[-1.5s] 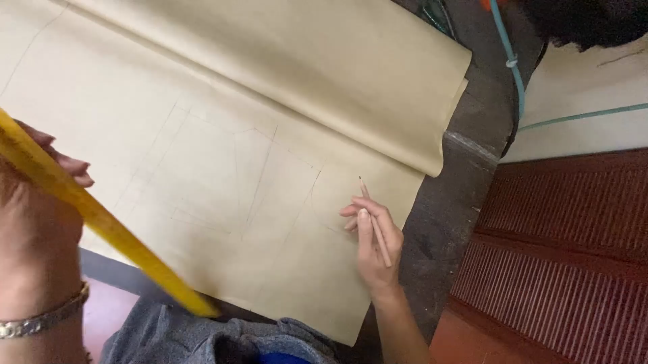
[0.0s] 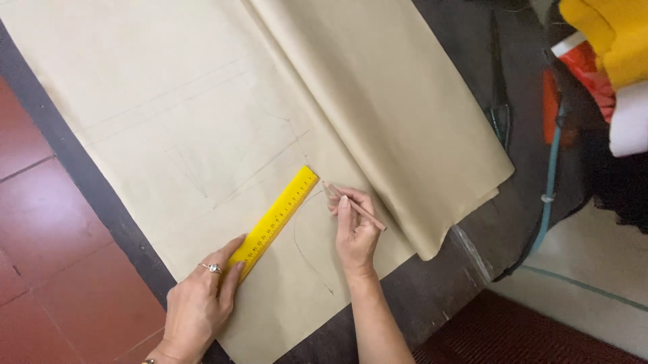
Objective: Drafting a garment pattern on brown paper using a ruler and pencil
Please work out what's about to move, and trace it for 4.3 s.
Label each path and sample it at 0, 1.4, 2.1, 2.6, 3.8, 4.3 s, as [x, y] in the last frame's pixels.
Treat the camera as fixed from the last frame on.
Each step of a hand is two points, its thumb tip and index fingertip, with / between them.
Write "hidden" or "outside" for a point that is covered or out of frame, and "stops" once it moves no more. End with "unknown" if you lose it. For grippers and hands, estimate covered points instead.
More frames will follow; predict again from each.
yellow ruler: [253, 246] [264, 246] [265, 245] [265, 245] [94, 262] [198, 183]
wooden pencil: [356, 206] [351, 201] [351, 201] [349, 208] [358, 262] [269, 273]
left hand: [239, 267]/[240, 238] [251, 269]/[249, 234] [250, 266]/[251, 232] [251, 266]/[251, 233] outside [171, 151]/[167, 158]
right hand: [345, 201]/[340, 193] [341, 194]/[334, 188] [340, 193]/[333, 187] [332, 198]/[326, 197] [348, 259]/[335, 248] [256, 270]/[265, 246]

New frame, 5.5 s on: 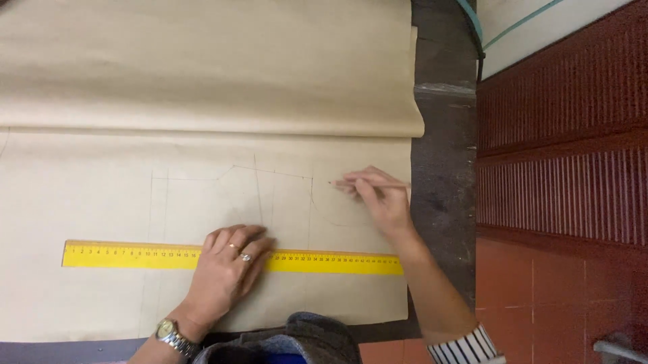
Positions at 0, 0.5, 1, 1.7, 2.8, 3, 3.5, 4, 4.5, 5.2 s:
yellow ruler: [238, 259] [222, 254] [222, 254] [222, 254] [222, 254] [219, 256] [217, 268] [152, 212] [213, 208] [296, 246]
wooden pencil: [371, 184] [348, 168] [349, 170] [348, 169] [352, 163] [352, 163] [326, 215] [294, 260] [388, 162] [353, 144]
left hand: [270, 253]/[272, 237] [299, 211]/[304, 191] [298, 211]/[305, 191] [298, 212]/[304, 193] [307, 231]/[303, 225] [309, 232]/[300, 232] [293, 273]/[281, 253] [167, 210]/[45, 198] [204, 255]/[186, 229] [297, 260]/[282, 238]
right hand: [355, 183]/[343, 181] [331, 170]/[327, 171] [334, 171]/[330, 172] [334, 172]/[330, 175] [336, 164]/[332, 165] [336, 162]/[333, 165] [311, 222]/[301, 210] [264, 260]/[266, 247] [370, 163]/[358, 167] [336, 150]/[333, 150]

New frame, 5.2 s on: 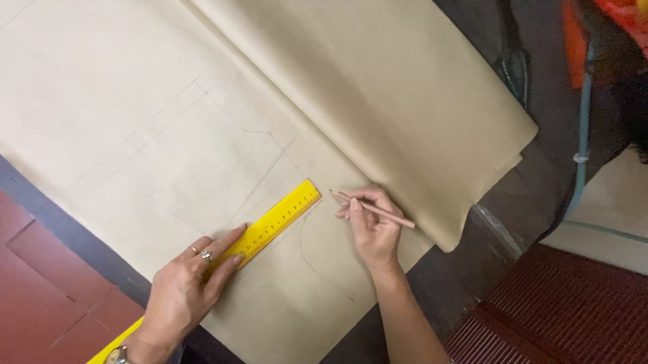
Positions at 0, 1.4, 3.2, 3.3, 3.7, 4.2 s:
yellow ruler: [248, 243] [250, 242] hidden [124, 180] [191, 121] outside
wooden pencil: [373, 208] [365, 212] [336, 258] [290, 270] [280, 275] [323, 268]
right hand: [353, 200]/[351, 197] [347, 204]/[338, 203] [322, 249]/[313, 234] [267, 278]/[276, 248] [262, 264]/[279, 241] [323, 265]/[335, 244]

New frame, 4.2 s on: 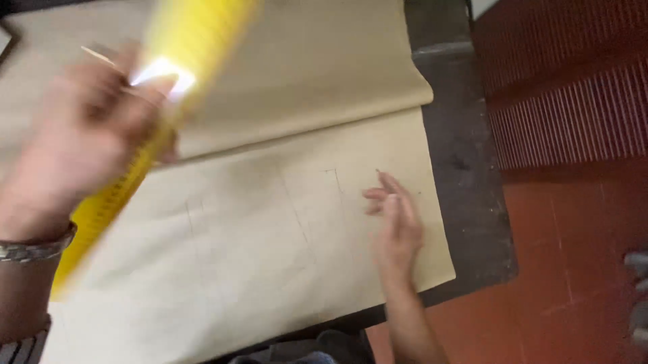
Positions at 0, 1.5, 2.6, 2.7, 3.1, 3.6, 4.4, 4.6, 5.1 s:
yellow ruler: [157, 136] [263, 156] [261, 157] [260, 157] [261, 157] [261, 156] [203, 142] [156, 179] [193, 222]
wooden pencil: [391, 197] [353, 191] [349, 190] [348, 189] [348, 190] [329, 190] [306, 221] [367, 222] [330, 235]
left hand: [166, 90]/[177, 95] [244, 157]/[267, 144] [244, 159]/[264, 147] [244, 159]/[265, 146] [243, 159]/[264, 145] [247, 159]/[265, 145] [188, 154]/[196, 132] [130, 203]/[134, 183] [172, 242]/[177, 219]
right hand: [389, 196]/[379, 179] [350, 189]/[344, 181] [344, 187]/[338, 181] [344, 187]/[337, 180] [344, 187]/[337, 181] [322, 189]/[315, 180] [299, 223]/[286, 210] [355, 230]/[348, 213] [321, 243]/[314, 227]

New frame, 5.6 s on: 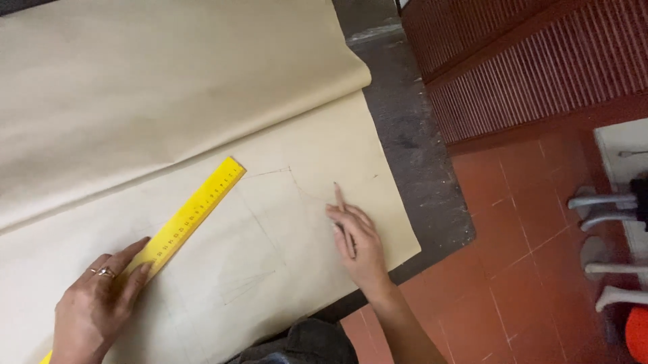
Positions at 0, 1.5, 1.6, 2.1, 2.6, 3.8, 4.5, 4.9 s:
yellow ruler: [167, 243] [166, 242] [165, 243] [169, 240] [169, 238] [170, 237] [170, 238] [153, 246]
wooden pencil: [344, 219] [346, 218] [346, 219] [347, 221] [347, 221] [347, 221] [348, 222] [381, 221]
right hand: [334, 228]/[325, 214] [337, 226]/[329, 212] [338, 226]/[329, 212] [340, 227]/[330, 214] [339, 228]/[330, 214] [338, 227]/[329, 216] [341, 228]/[332, 216] [371, 224]/[358, 213]

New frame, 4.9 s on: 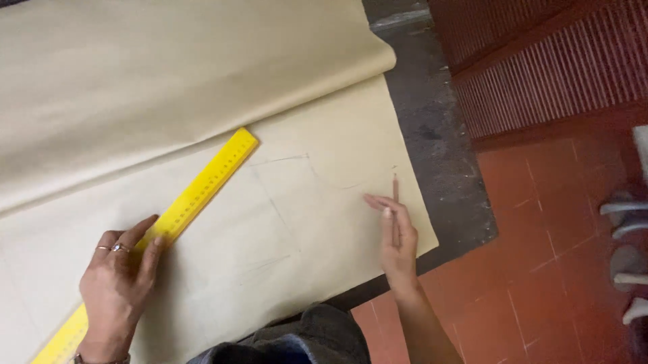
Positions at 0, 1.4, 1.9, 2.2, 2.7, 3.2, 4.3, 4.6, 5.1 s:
yellow ruler: [172, 222] [187, 215] [145, 351] outside [349, 279] [443, 202] [441, 234] stops
wooden pencil: [396, 209] [495, 217] [532, 220] [526, 192] [528, 110] [483, 198] [478, 268] stops
left hand: [156, 241]/[151, 219] [165, 288]/[155, 285] [137, 301]/[147, 283] [124, 342]/[132, 325] [386, 296]/[384, 307] [438, 203]/[403, 190] [404, 207]/[413, 186] stops
right hand: [385, 211]/[372, 200] [479, 217]/[468, 204] [516, 217]/[503, 205] [516, 190]/[498, 180] [513, 127]/[497, 121] [471, 223]/[468, 197] [450, 278]/[461, 256] stops

